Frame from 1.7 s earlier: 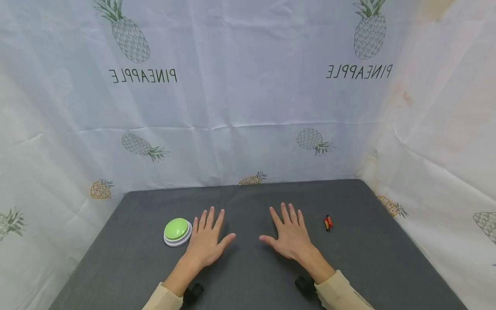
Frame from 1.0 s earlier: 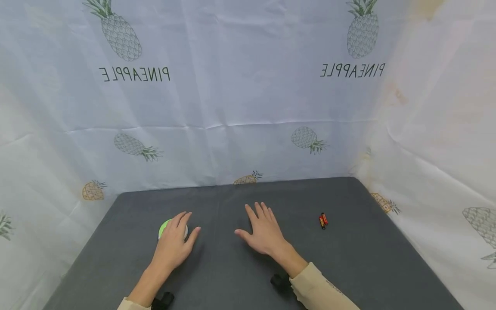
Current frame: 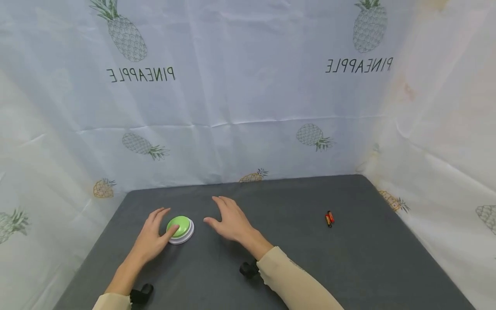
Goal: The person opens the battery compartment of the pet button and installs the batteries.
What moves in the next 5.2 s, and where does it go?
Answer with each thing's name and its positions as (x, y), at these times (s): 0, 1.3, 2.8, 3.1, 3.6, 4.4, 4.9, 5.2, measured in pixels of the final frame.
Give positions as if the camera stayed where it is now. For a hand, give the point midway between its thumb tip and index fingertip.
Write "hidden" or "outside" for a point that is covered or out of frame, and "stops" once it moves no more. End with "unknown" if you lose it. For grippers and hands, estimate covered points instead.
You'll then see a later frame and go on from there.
green and white pet button: (180, 229) (181, 231) (219, 225) (228, 224) (248, 224) (259, 220) (260, 217) (257, 213)
left hand: (171, 220) (174, 232) (214, 224) (224, 224) (245, 224) (257, 221) (257, 221) (253, 216)
right hand: (207, 210) (183, 230) (223, 224) (232, 223) (253, 223) (265, 219) (268, 215) (268, 215)

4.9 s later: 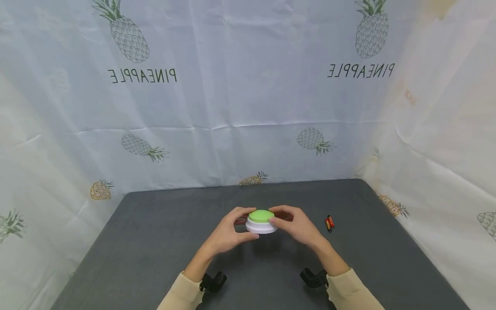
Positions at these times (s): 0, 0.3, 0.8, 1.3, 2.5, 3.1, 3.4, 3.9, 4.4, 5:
green and white pet button: (261, 221) (258, 217) (259, 222) (261, 221) (257, 219) (258, 215) (257, 217) (256, 216) (253, 217) (249, 220)
white battery cover: hidden hidden hidden (268, 221) (264, 217) (266, 214) (265, 215) (265, 214) (267, 209) (275, 199)
right hand: (269, 219) (268, 218) (264, 220) (267, 218) (269, 216) (266, 216) (268, 217) (265, 216) (270, 211) (279, 199)

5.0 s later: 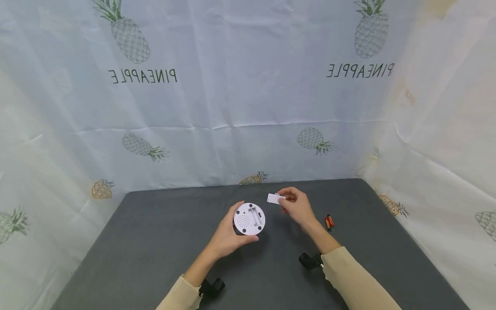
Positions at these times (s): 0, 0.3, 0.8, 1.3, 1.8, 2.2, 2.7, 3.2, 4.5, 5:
white battery cover: (275, 199) (278, 197) (276, 206) (276, 210) stops
red and black battery: (331, 220) (331, 220) (331, 220) (331, 220) (331, 220) (331, 220) (331, 220) (331, 220) (318, 216) (298, 217)
right hand: (279, 198) (281, 196) (278, 205) (278, 209) (285, 210) (295, 214) (315, 218) (330, 221) (318, 218) (298, 220)

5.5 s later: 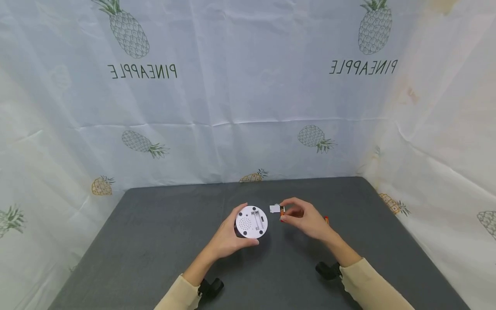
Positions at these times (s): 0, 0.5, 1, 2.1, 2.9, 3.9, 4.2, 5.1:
red and black battery: (281, 212) (270, 212) (259, 214) (259, 224) (263, 227) (257, 225) stops
right hand: (281, 215) (268, 212) (258, 214) (255, 218) (261, 218) (280, 221) (294, 225) (326, 224)

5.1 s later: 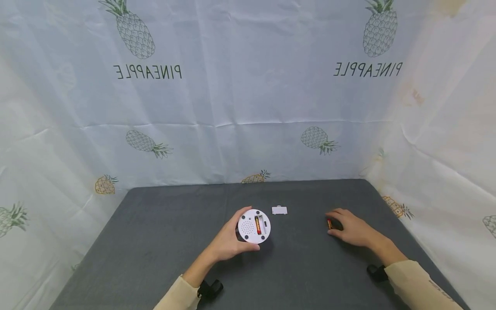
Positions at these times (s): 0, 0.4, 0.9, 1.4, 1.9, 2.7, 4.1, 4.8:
red and black battery: (329, 225) (329, 223) (320, 222) (301, 225) (287, 224) (268, 223) (263, 222) (260, 223)
right hand: (329, 226) (328, 228) (319, 226) (301, 229) (286, 228) (266, 228) (263, 224) (278, 211)

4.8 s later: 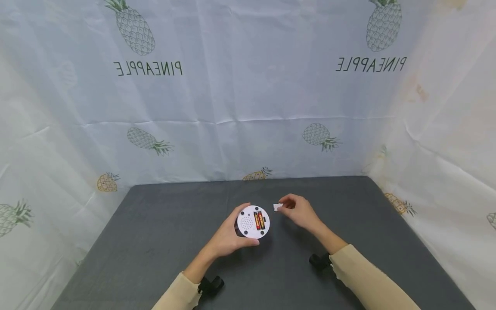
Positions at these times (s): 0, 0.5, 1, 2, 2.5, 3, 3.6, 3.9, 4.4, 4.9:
white battery cover: (278, 207) (278, 207) (278, 208) (277, 215) (275, 211) (264, 217) (261, 221) (261, 220) (263, 220) (268, 225)
right hand: (279, 208) (281, 204) (281, 207) (280, 215) (278, 212) (268, 218) (263, 222) (264, 220) (267, 221) (267, 226)

